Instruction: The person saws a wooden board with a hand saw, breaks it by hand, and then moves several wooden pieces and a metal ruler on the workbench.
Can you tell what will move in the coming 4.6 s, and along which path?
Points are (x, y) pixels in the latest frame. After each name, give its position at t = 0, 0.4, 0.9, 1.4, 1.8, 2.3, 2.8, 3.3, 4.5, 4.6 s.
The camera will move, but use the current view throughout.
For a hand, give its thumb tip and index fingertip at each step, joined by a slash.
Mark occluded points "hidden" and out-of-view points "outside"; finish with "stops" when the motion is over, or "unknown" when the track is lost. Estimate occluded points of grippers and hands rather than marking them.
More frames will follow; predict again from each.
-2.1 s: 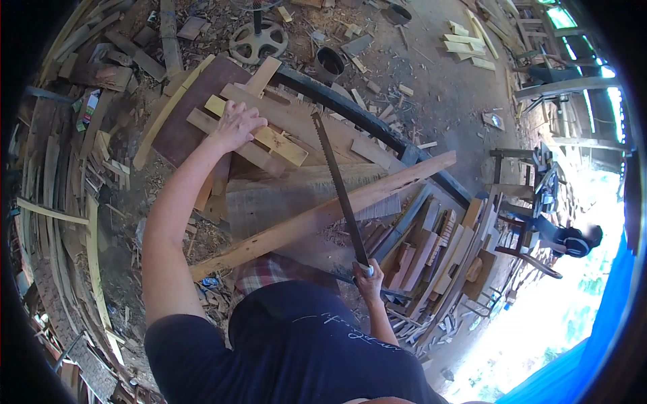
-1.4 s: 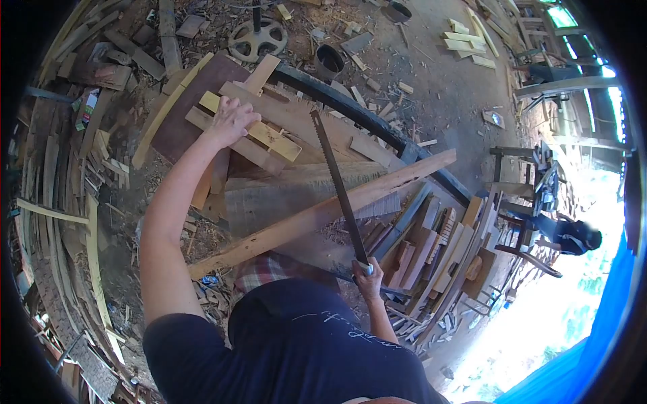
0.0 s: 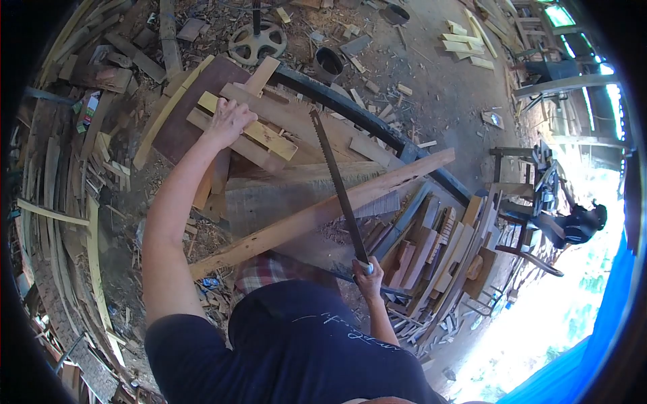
left hand: (245, 121)/(253, 118) (254, 118)/(263, 105) (263, 122)/(280, 109) (254, 119)/(271, 103) (259, 118)/(279, 106) (272, 124)/(287, 115) (273, 122)/(289, 113) (270, 121)/(284, 107) (256, 139)/(267, 121) (254, 138)/(261, 119)

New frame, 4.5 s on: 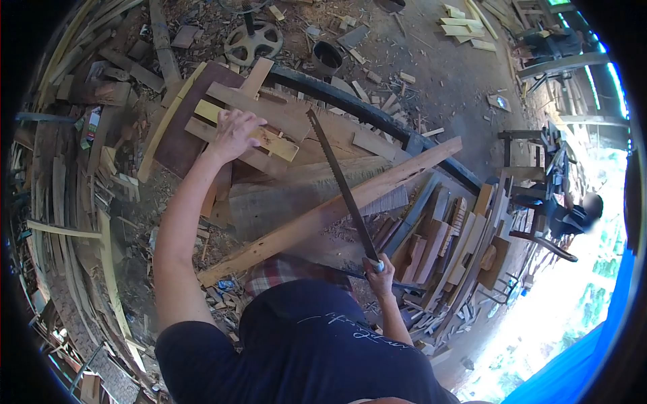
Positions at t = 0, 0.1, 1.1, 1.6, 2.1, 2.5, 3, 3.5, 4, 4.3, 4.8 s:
hand saw: (347, 194) (346, 195) (348, 193) (348, 193) (350, 190) (353, 193) (353, 194) (345, 197) (372, 249) stops
left hand: (255, 144)/(264, 125) (253, 143)/(258, 124) (240, 155)/(246, 162) (236, 156)/(248, 164) (243, 161)/(250, 162) (396, 281)/(393, 275) (453, 386)/(439, 380) (491, 365)/(481, 366) (475, 382)/(470, 389) (500, 379)/(497, 381) outside/(501, 398)
right hand: (365, 260)/(372, 262) (365, 261)/(372, 263) (365, 260)/(371, 262) (365, 260)/(370, 261) (365, 260)/(371, 261) (364, 260)/(369, 260) (364, 261)/(370, 260) (363, 261)/(370, 255) (363, 269)/(367, 254) (360, 265)/(364, 246) (362, 266)/(369, 251)

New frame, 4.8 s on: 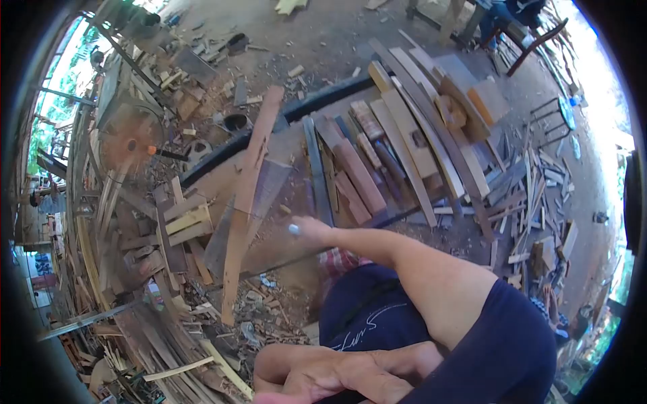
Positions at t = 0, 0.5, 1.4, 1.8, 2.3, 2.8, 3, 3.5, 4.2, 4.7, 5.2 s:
hand saw: (289, 222) (248, 210) (244, 198) (243, 195) (234, 193) (234, 187) (233, 189) (246, 194) (266, 200) (258, 199) (264, 199)
left hand: (313, 371)/(390, 358) (290, 254)/(295, 243) (225, 195)/(229, 201) stops
right hand: (295, 240)/(292, 225) (300, 233)/(301, 224) (291, 225)/(297, 216) (290, 218)/(297, 210) (276, 214)/(282, 205) (273, 215)/(283, 209) (273, 214)/(282, 208) (292, 222)/(299, 215) (311, 232)/(318, 226) (303, 226)/(308, 218) (312, 231)/(318, 223)

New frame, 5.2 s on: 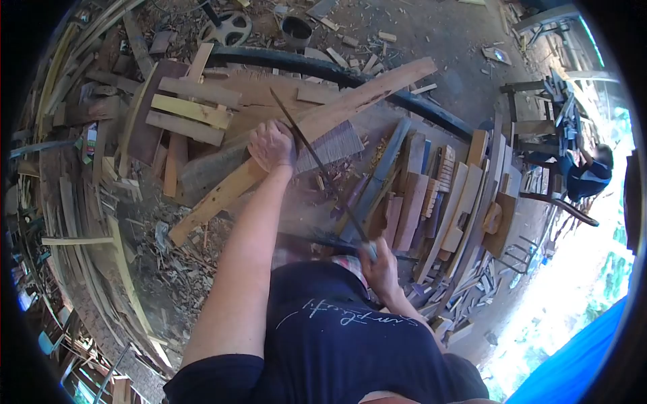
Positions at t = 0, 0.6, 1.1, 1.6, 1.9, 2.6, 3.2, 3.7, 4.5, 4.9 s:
hand saw: (323, 172) (295, 128) (295, 127) (293, 125) (325, 173) (295, 126) (296, 128) (303, 140) (294, 123) (295, 126)
right hand: (359, 250)/(369, 246) (331, 196)/(341, 194) (329, 193)/(340, 189) (328, 191)/(339, 187) (361, 248)/(370, 243) (326, 188)/(337, 187) (331, 195)/(343, 195) (338, 209)/(349, 207) (329, 193)/(341, 193) (322, 184)/(335, 181)

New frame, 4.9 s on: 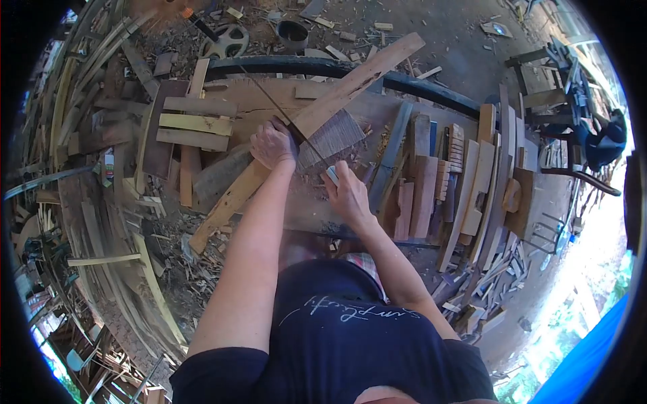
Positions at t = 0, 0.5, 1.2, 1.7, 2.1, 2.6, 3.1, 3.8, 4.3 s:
hand saw: (290, 123) (294, 127) (301, 134) (300, 133) (299, 130) (298, 132) (327, 170) (299, 133) (298, 130)
right hand: (324, 177)/(337, 172) (334, 185)/(344, 180) (339, 198)/(352, 196) (333, 193)/(347, 191) (331, 191)/(345, 188) (333, 192)/(349, 190) (367, 243)/(379, 242) (337, 197)/(350, 195) (335, 193)/(346, 188)

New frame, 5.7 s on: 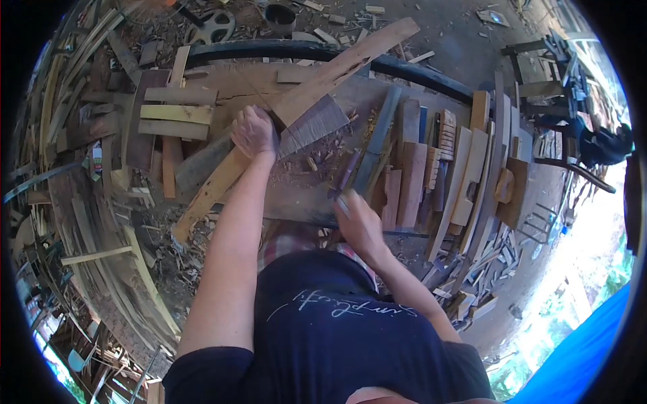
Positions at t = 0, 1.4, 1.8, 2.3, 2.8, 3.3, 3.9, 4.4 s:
hand saw: (290, 133) (283, 126) (282, 123) (394, 157) (444, 169) (444, 184) stops
long wooden board: (277, 117) (275, 118) (278, 117) (283, 116) (285, 126) (344, 200) (233, 245) (329, 229)
broken-off board piece: hidden hidden hidden hidden hidden hidden (354, 178) (376, 239)
left hand: (256, 108)/(253, 115) (253, 108)/(251, 115) (257, 111)/(254, 114) (271, 107)/(257, 118) (278, 120)/(265, 134) (316, 195)/(317, 213) (190, 151)/(229, 179) (264, 96)/(365, 115)
right hand: (334, 205)/(345, 202) (326, 194)/(339, 192) (325, 191)/(338, 191) (393, 214)/(407, 215) (422, 216)/(441, 213) (352, 218)/(350, 192) (339, 187)/(363, 179) (394, 235)/(389, 195)

